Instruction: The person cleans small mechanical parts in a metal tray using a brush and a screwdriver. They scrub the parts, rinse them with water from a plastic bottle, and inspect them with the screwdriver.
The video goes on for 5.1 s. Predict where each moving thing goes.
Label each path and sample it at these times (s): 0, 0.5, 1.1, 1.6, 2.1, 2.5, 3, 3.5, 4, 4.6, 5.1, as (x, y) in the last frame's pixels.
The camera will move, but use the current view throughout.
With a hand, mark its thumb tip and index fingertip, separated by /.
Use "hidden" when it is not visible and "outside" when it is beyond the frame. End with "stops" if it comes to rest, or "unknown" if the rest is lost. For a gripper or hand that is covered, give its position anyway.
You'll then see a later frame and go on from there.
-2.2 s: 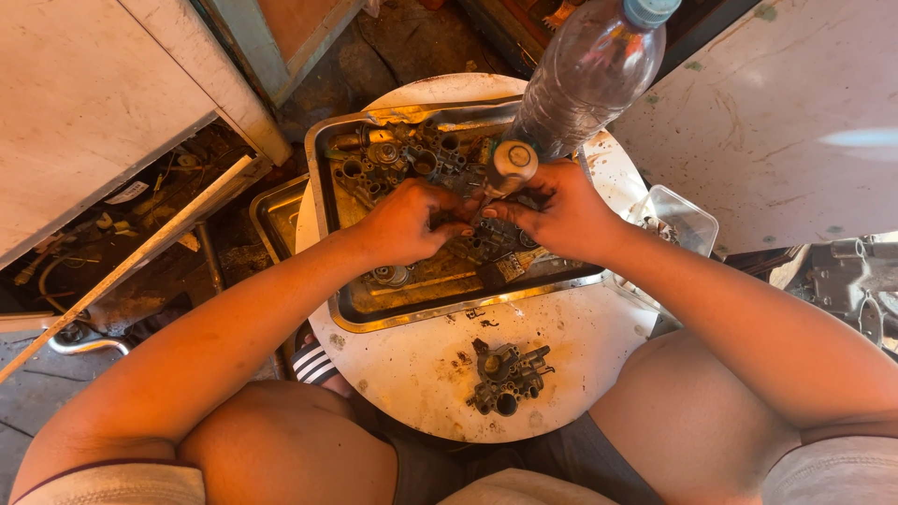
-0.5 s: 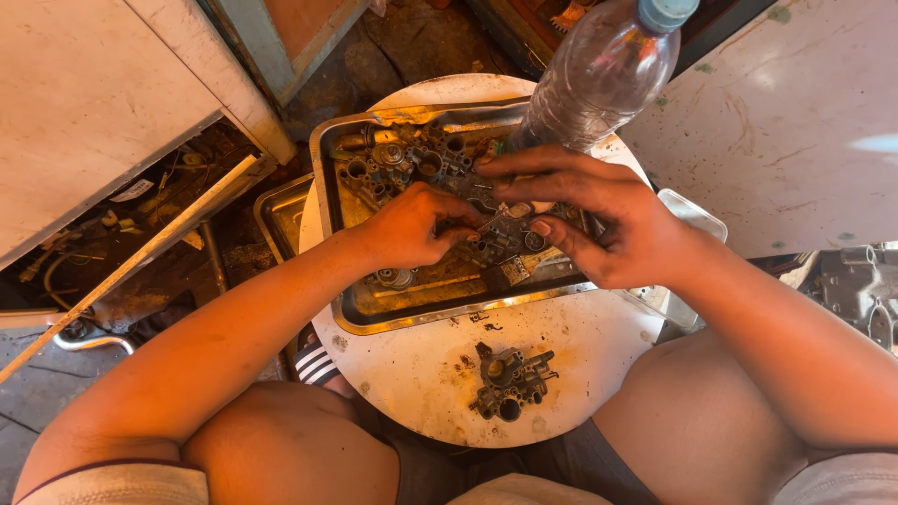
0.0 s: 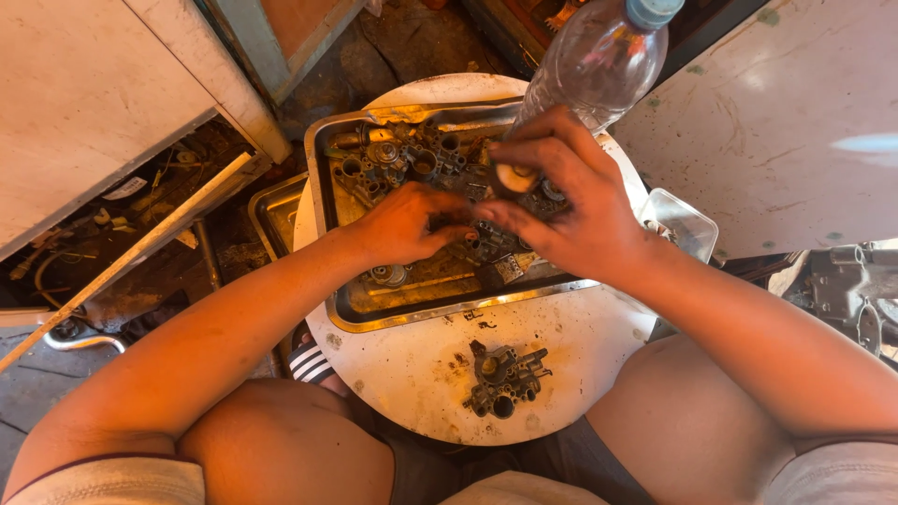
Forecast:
screwdriver with cream and black handle: (508, 185) (493, 188) (496, 200) (512, 187) (501, 191) (514, 189) (511, 179) (508, 169) (503, 172) (496, 177) (493, 185)
left hand: (474, 233)/(476, 222) (473, 237)/(471, 229) (473, 237)/(477, 234) (476, 236)/(477, 231) (457, 243)/(477, 230) (477, 240)/(476, 236) (476, 243)/(487, 228) (463, 230)/(480, 226) (471, 232)/(479, 213) stops
right hand: (486, 206)/(500, 150) (515, 194)/(499, 189) (509, 218)/(519, 204) (520, 205)/(530, 193) (507, 223)/(490, 192) (489, 196)/(519, 170) (505, 248)/(474, 212) (496, 185)/(492, 128) (513, 195)/(479, 162) (476, 201)/(513, 161) (517, 192)/(476, 173)

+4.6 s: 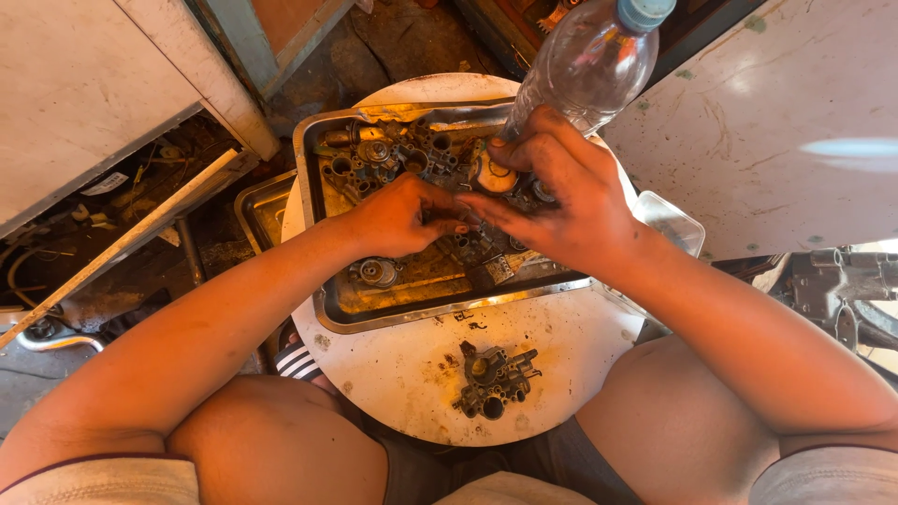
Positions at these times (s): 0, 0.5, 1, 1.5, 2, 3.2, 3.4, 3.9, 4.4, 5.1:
screwdriver with cream and black handle: (488, 181) (486, 189) (480, 179) (492, 186) (504, 176) (523, 199) (525, 196) (530, 198) (565, 189) (538, 219)
carburetor with round brass cap: (363, 164) (363, 164) (363, 164) (363, 164) (363, 164) (366, 175) (373, 185) (385, 190) (371, 173) (360, 158)
left hand: (466, 229)/(481, 223) (468, 231)/(480, 223) (464, 228)/(478, 221) (463, 223)/(478, 222) (469, 230)/(479, 217) (384, 204)/(365, 144) (388, 214)/(379, 148) (392, 211)/(391, 159) (387, 202)/(373, 143) (387, 191)/(357, 120)
right hand: (468, 205)/(505, 165) (509, 197)/(468, 177) (488, 196)/(471, 136) (492, 200)/(482, 159) (494, 198)/(499, 139) (522, 216)/(538, 170) (525, 215)/(542, 166) (534, 214)/(545, 163) (556, 204)/(580, 144) (479, 262)/(465, 240)

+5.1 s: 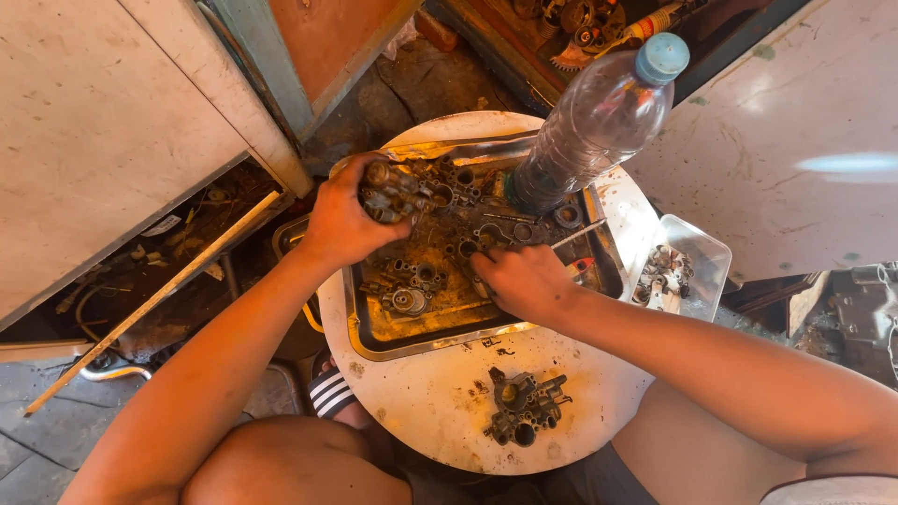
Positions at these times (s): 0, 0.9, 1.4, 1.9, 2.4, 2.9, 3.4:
screwdriver with cream and black handle: (558, 244) (550, 237) (550, 236) (545, 214) (535, 217) (539, 217) (528, 212)
carburetor with round brass cap: (391, 195) (486, 299) (449, 281) (453, 278) (448, 276) stops
carburetor with round silver cap: (406, 288) (402, 277) (382, 229) stops
left hand: (414, 223)/(387, 160) (494, 343)/(478, 271) (451, 315)/(451, 249) (463, 317)/(448, 249) (466, 302)/(448, 247) (466, 301)/(448, 246) (459, 278)/(450, 252)
right hand: (503, 287)/(488, 266) (550, 257)/(538, 222) (556, 257)/(547, 214) (552, 219)/(566, 173) (545, 224)/(548, 175) (548, 224)/(543, 181) (540, 219)/(536, 181)

